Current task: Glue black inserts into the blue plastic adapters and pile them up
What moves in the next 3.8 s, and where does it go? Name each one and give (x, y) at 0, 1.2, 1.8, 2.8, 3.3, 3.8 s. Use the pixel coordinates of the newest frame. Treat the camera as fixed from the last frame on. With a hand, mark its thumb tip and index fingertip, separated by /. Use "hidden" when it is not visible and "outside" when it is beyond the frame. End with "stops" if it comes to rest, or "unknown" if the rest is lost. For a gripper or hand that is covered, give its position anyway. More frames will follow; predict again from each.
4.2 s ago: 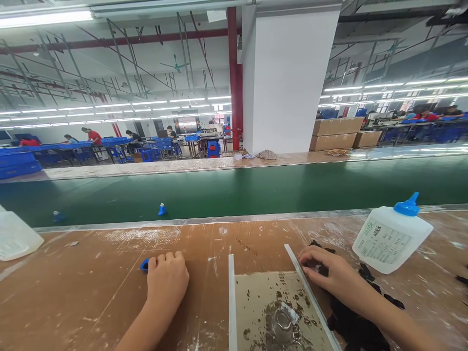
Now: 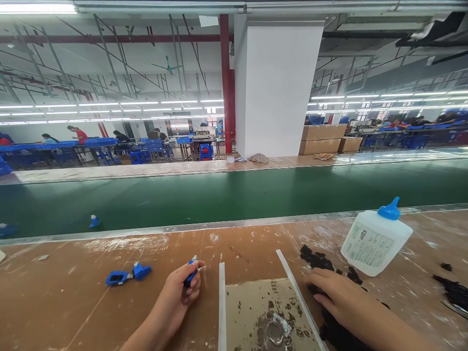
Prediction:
blue plastic adapter: (191, 273) (194, 281) (195, 279) (120, 256) stops
blue plastic adapter: (94, 222) (94, 222) (94, 222) (94, 222) (146, 211) (172, 224)
left hand: (202, 261)/(203, 267) (209, 270)/(209, 269) (210, 269)/(207, 268) (170, 231)/(165, 225) (152, 215)/(146, 213) (177, 226)/(176, 226)
right hand: (316, 291)/(302, 291) (330, 298)/(319, 306) (316, 286)/(317, 298) (309, 296)/(308, 304) unknown

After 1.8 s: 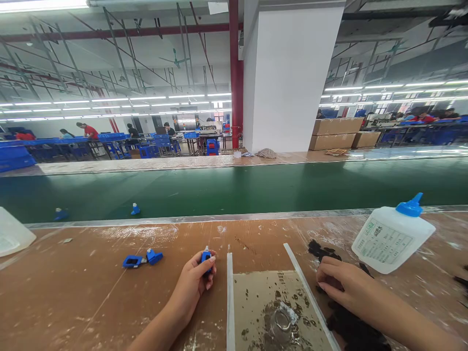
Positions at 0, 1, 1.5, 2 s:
blue plastic adapter: (206, 262) (138, 236) stops
blue plastic adapter: (135, 210) (135, 210) (157, 203) (184, 214)
left hand: (218, 256)/(215, 256) (179, 221)/(174, 215) (161, 206)/(155, 203) (186, 216)/(184, 216)
right hand: (323, 278)/(323, 290) (315, 288)/(314, 295) unknown

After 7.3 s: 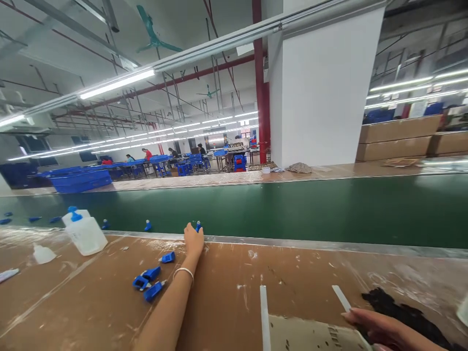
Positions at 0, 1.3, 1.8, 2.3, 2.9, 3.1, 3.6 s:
blue plastic adapter: (198, 227) hidden hidden outside (256, 324) (257, 327) (254, 318)
black insert: hidden hidden hidden outside outside (272, 348) (253, 322)

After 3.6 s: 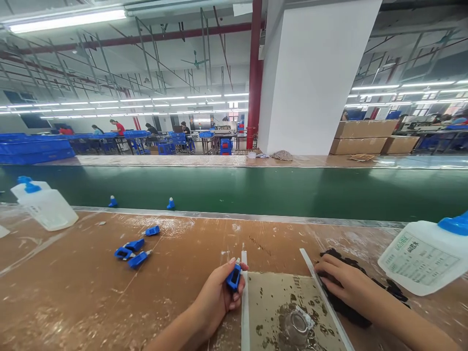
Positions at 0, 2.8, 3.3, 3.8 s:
blue plastic adapter: (234, 277) (155, 245) stops
blue plastic adapter: (170, 205) hidden hidden (294, 313)

